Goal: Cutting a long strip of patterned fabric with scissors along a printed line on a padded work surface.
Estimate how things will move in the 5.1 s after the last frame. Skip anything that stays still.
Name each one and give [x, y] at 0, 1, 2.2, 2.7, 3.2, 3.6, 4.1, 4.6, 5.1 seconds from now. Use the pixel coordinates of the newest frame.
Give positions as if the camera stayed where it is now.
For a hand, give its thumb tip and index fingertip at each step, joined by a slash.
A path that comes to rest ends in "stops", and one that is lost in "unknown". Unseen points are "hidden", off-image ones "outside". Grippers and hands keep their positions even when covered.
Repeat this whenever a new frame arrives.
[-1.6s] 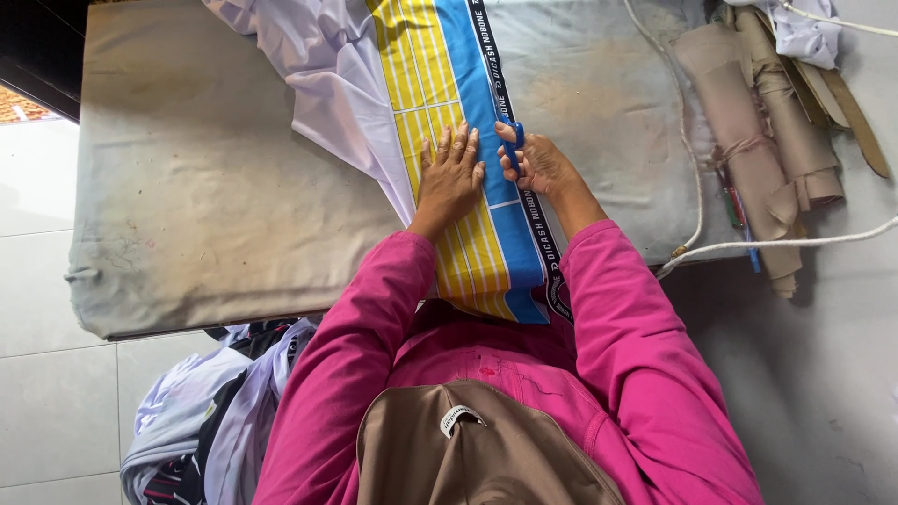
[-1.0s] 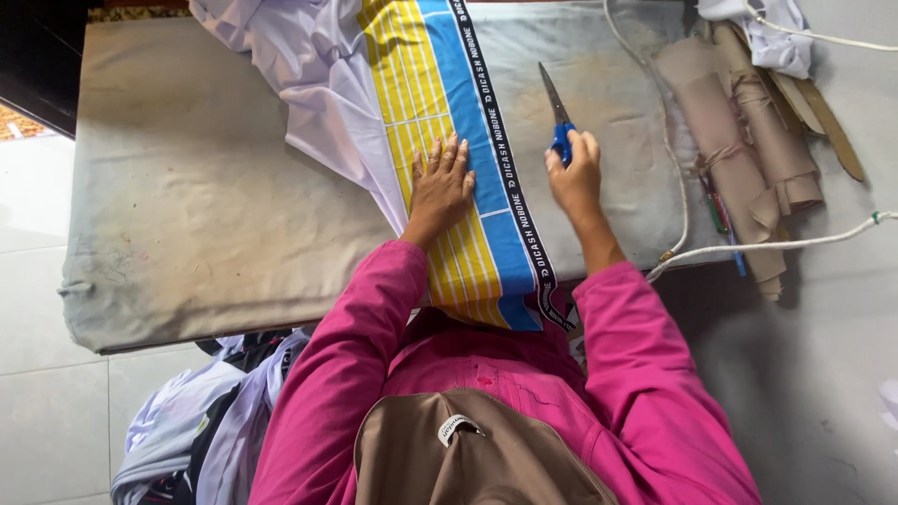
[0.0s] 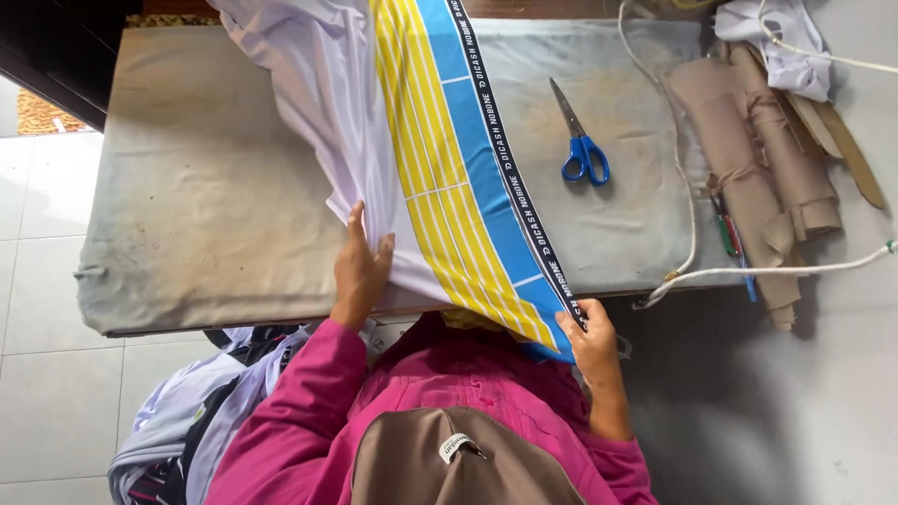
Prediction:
blue-handled scissors: [579, 140] [579, 140] [526, 272] [518, 265] [514, 265] [510, 253] [504, 236] [498, 224] [496, 217]
white fabric with yellow, blue and black stripes: [428, 175] [411, 187] [405, 192] stops
left hand: [390, 240]/[361, 203] [475, 222]/[468, 189] [470, 223]/[460, 190] stops
right hand: [556, 313]/[568, 308] [542, 299]/[552, 301] [536, 281]/[527, 304] [527, 268]/[518, 294] [515, 262]/[511, 283] [513, 249]/[505, 276] [502, 238]/[499, 263] [493, 221]/[491, 248] [492, 215]/[492, 242]

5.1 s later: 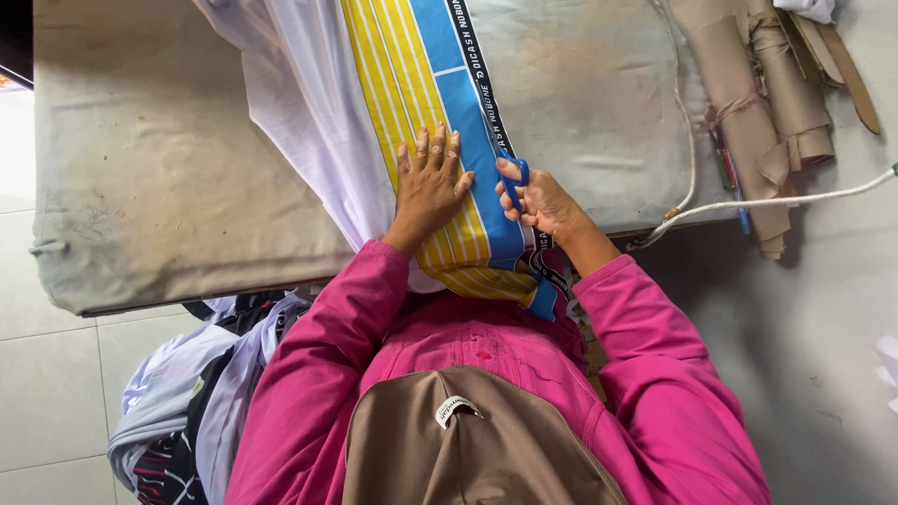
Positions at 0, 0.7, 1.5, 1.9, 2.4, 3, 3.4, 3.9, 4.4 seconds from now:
blue-handled scissors: [507, 159] [500, 136] [497, 126] [492, 111] [487, 96] [484, 86] [479, 75] [534, 74] [581, 69]
white fabric with yellow, blue and black stripes: [400, 140] [400, 140] [400, 140] [400, 140] [400, 140] [400, 140] [400, 140] [400, 140] [392, 116]
right hand: [497, 158]/[496, 188] [489, 133]/[489, 164] [484, 123]/[489, 150] [478, 108]/[483, 137] [475, 93]/[479, 126] [468, 79]/[475, 110] [463, 69]/[469, 102] [525, 93]/[529, 97] [513, 205]/[528, 205]

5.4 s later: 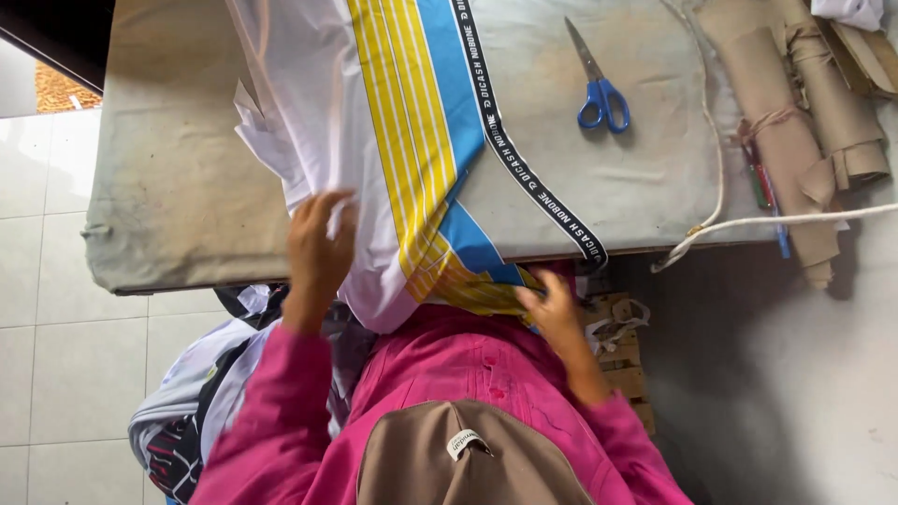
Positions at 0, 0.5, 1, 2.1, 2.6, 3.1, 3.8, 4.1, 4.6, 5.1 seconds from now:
blue-handled scissors: [598, 84] [598, 84] [598, 84] [598, 84] [598, 84] [598, 84] [558, 133] [528, 217] [505, 187] [502, 181]
white fabric with yellow, blue and black stripes: [390, 161] [398, 170] [411, 162] [398, 169] [403, 155] stops
left hand: [351, 207]/[352, 194] [436, 150]/[429, 121] [448, 154]/[437, 121] [439, 99]/[417, 65] [436, 95]/[421, 60] [436, 96]/[420, 62] [450, 101]/[435, 68] stops
right hand: [519, 290]/[532, 274] [548, 339]/[556, 351] [543, 298]/[546, 281] [581, 300]/[572, 308] [550, 208]/[541, 202] [463, 183]/[487, 140] [560, 155]/[554, 164] [540, 224]/[529, 253] [501, 190]/[500, 218] [494, 183]/[493, 209]

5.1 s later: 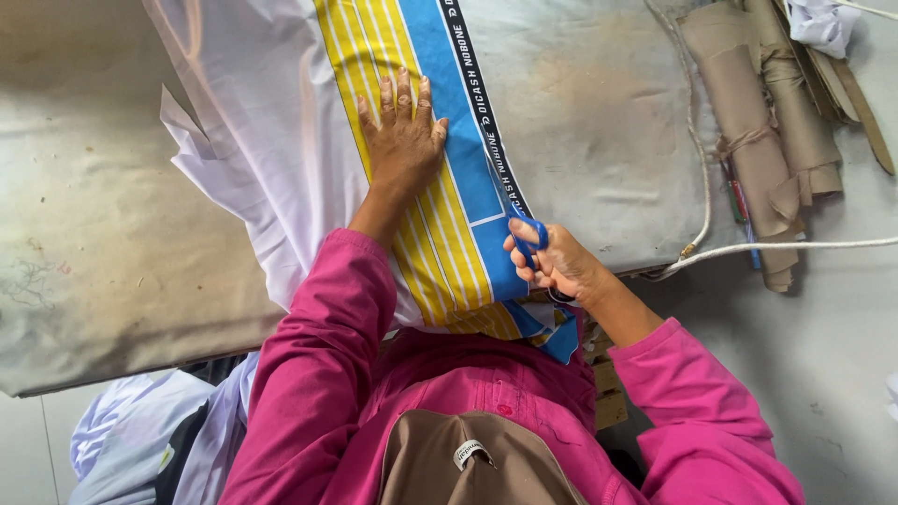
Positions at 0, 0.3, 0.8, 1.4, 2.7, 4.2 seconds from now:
blue-handled scissors: [518, 217] [511, 201] [508, 204] [502, 180] [483, 127] [468, 83]
right hand: [512, 222]/[508, 247] [506, 204]/[502, 232] [501, 212]/[501, 234] [495, 187]/[497, 210] [475, 125]/[475, 160] [456, 81]/[462, 113]

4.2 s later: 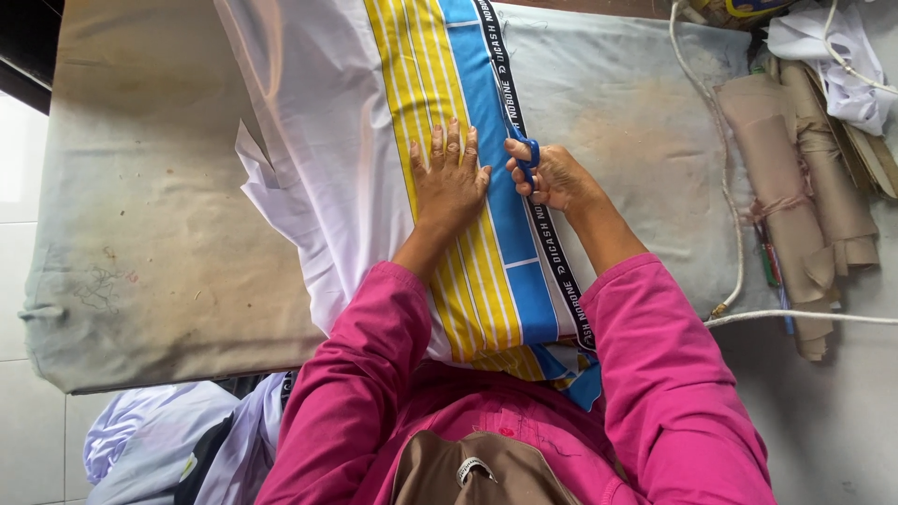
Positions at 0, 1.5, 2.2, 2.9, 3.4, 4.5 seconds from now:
blue-handled scissors: [518, 139] [509, 102] [517, 108] [604, 132] stops
white fabric with yellow, blue and black stripes: [414, 194] [414, 194] [414, 194] [407, 179] [409, 195] [426, 253]
left hand: [486, 166]/[474, 130] [485, 165]/[473, 129] [487, 167]/[472, 130] [332, 192]/[264, 166] [305, 227]/[295, 226] [280, 329]/[271, 329]
right hand: [505, 136]/[507, 164] [497, 95]/[499, 127] [502, 109]/[507, 132] [544, 289]/[553, 292] [535, 307]/[543, 310] [616, 403]/[613, 389]

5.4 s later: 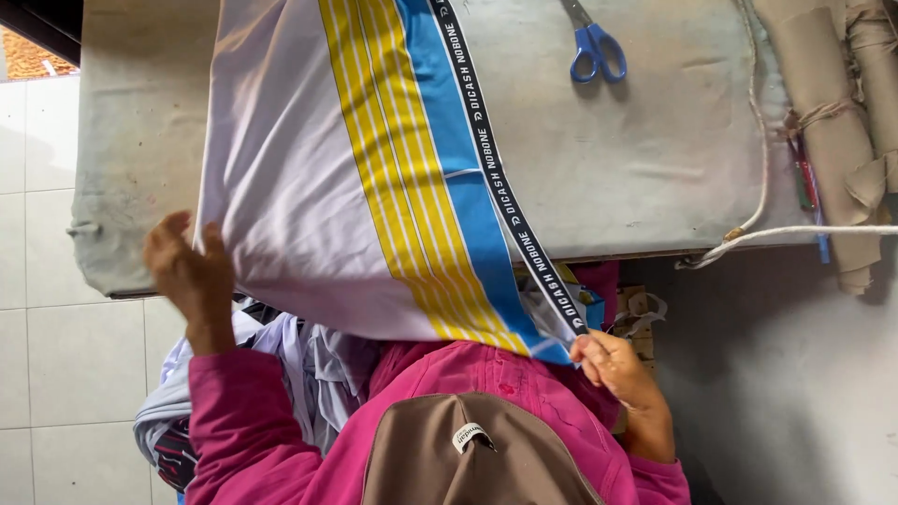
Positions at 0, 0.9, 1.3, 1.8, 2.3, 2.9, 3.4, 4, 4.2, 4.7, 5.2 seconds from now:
blue-handled scissors: [589, 34] [589, 34] [589, 34] [589, 34] [589, 34] [589, 34] [597, 34] [560, 257] [541, 284] [510, 258] [507, 250]
white fabric with yellow, blue and black stripes: [379, 182] [397, 169] [419, 144] [392, 136] [378, 162] [362, 142] stops
left hand: [205, 229]/[185, 218] outside outside [485, 143]/[488, 109] [482, 280]/[478, 270] [483, 129]/[483, 92] [427, 106]/[413, 69] [425, 113]/[402, 78] [460, 121]/[448, 82] [454, 120]/[445, 83] [452, 121]/[444, 84]
right hand: [581, 341]/[574, 362] [515, 279]/[524, 278] [533, 283]/[540, 264] [579, 309]/[581, 296] [582, 311]/[580, 299] [487, 247]/[522, 191] [594, 60]/[610, 41] [577, 290]/[555, 297] [547, 306]/[535, 326] [511, 279]/[508, 294] [505, 273]/[508, 291]

